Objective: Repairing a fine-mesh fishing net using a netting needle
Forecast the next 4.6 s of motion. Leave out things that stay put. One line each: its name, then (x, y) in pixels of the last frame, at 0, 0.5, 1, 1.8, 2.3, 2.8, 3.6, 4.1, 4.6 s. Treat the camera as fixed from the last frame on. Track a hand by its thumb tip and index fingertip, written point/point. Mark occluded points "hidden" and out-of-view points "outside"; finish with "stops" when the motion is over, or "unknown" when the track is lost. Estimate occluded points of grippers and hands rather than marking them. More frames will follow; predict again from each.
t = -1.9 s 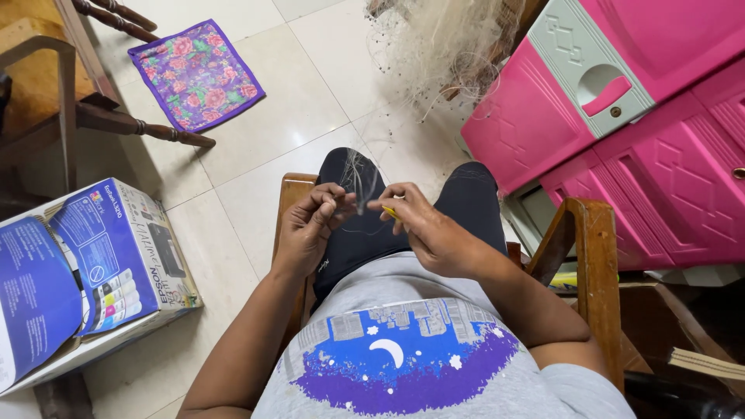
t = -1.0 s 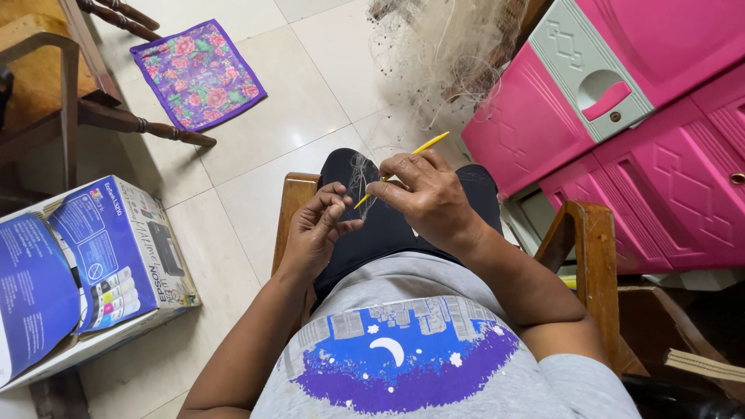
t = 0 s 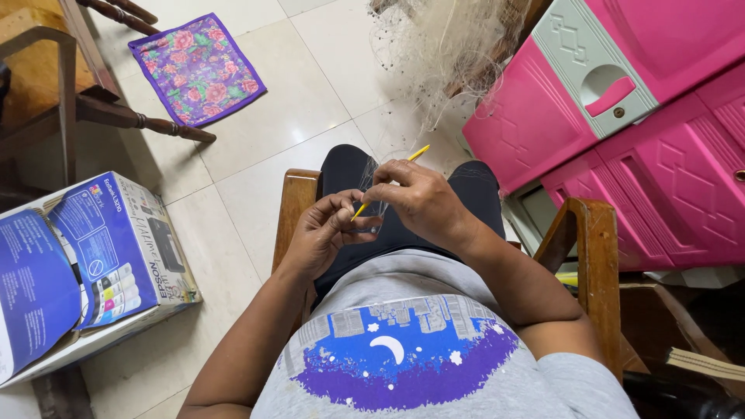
yellow netting needle: (390, 183) (380, 203) (343, 239) (276, 242) (293, 136) (402, 204) (382, 216) (430, 227) (410, 246)
fine-mesh fishing net: (368, 182) (371, 172) (398, 134) (416, 102) (447, 53) (370, 180) stops
left hand: (347, 210)/(351, 214) (355, 203)/(356, 208) (356, 203)/(348, 210) (356, 215)/(352, 220) (362, 220)/(361, 225) (348, 212)/(350, 215) (363, 221)/(365, 221) (353, 205)/(354, 208) (357, 205)/(357, 210)
right hand: (379, 187)/(370, 200) (358, 223)/(354, 224) (332, 234)/(335, 236) (287, 233)/(286, 226) (291, 145)/(302, 139) (382, 204)/(376, 205) (368, 218)/(367, 216) (428, 233)/(422, 232) (378, 252)/(367, 249)

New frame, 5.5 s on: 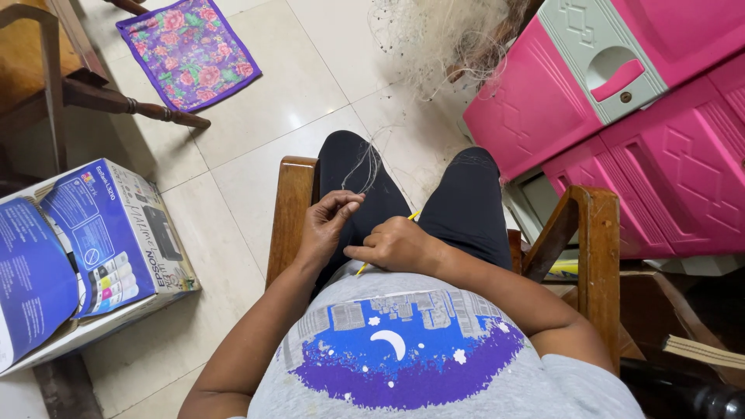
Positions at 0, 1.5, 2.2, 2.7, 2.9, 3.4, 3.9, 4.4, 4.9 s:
yellow netting needle: (389, 243) (403, 185) (377, 222) (403, 205) (408, 226) (418, 252) (409, 257) (416, 281) (405, 274)
fine-mesh fishing net: (364, 170) (379, 168) (387, 169) (386, 173) (382, 176) (383, 182) (385, 181) (383, 181) (378, 176)
left hand: (358, 202)/(361, 199) (353, 198)/(355, 199) (370, 202)/(373, 206) (371, 206)/(373, 211) (368, 206)/(371, 209) (367, 210)/(371, 211) (376, 223)/(372, 204) (380, 212)/(378, 208) (371, 209)/(369, 201)
right hand: (359, 252)/(349, 252) (385, 184)/(378, 191) (373, 231)/(369, 233) (399, 218)/(397, 199) (393, 234)/(385, 231) (385, 266)/(378, 264) (379, 274)/(382, 276) (396, 277)/(394, 284) (385, 268)/(388, 272)

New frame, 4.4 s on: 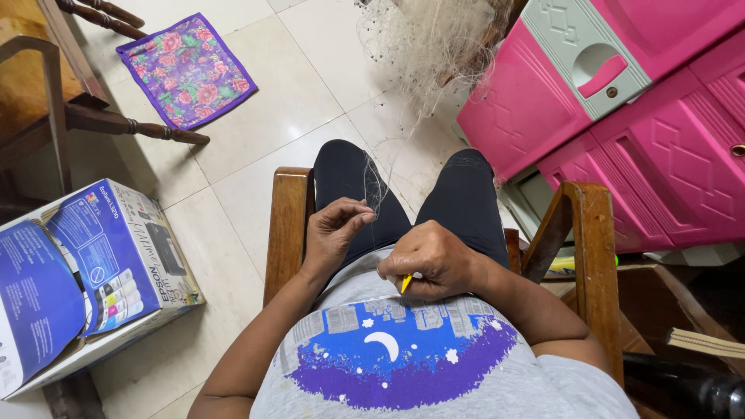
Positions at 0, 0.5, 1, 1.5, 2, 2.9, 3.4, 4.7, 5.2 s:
yellow netting needle: (407, 280) (396, 274) (375, 260) (355, 278) (377, 296) (370, 214) (362, 211) (298, 162) (294, 177)
fine-mesh fishing net: (374, 185) (368, 180) (362, 174) (368, 176) (356, 164) (258, 162) (280, 168) (276, 160) (274, 163)
left hand: (372, 216)/(370, 213) (363, 213)/(361, 206) (342, 201)/(340, 209) (357, 197)/(350, 191) (336, 165)/(339, 176) (152, 275)/(196, 192) (138, 264)/(205, 170) (203, 231)/(268, 179) (204, 227)/(278, 194)
right hand: (387, 278)/(386, 285) (376, 269)/(379, 273) (346, 271)/(325, 265) (328, 297)/(299, 297) (369, 307)/(326, 294) (361, 219)/(335, 201) (374, 229)/(349, 201) (276, 194)/(269, 196) (272, 214)/(263, 214)

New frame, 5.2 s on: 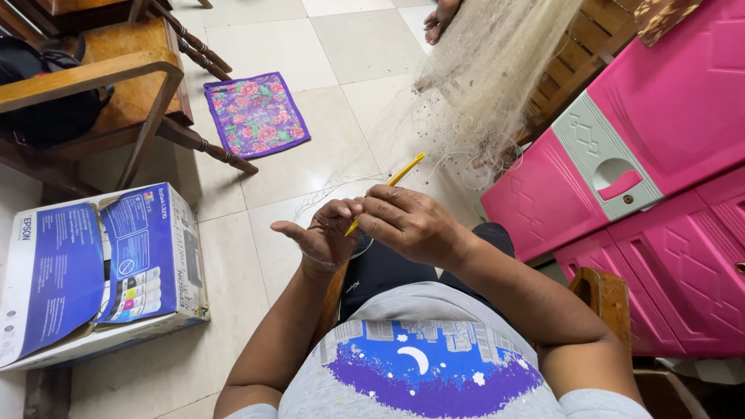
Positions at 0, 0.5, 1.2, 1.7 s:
yellow netting needle: (385, 194) (385, 199) (387, 197) (384, 301)
left hand: (277, 228)/(345, 215) (275, 237)/(353, 212) (291, 241)/(366, 207) (287, 233)/(357, 199)
right hand: (360, 220)/(353, 218) (367, 213)/(348, 219) (359, 222)/(353, 212) (389, 299)/(382, 296)

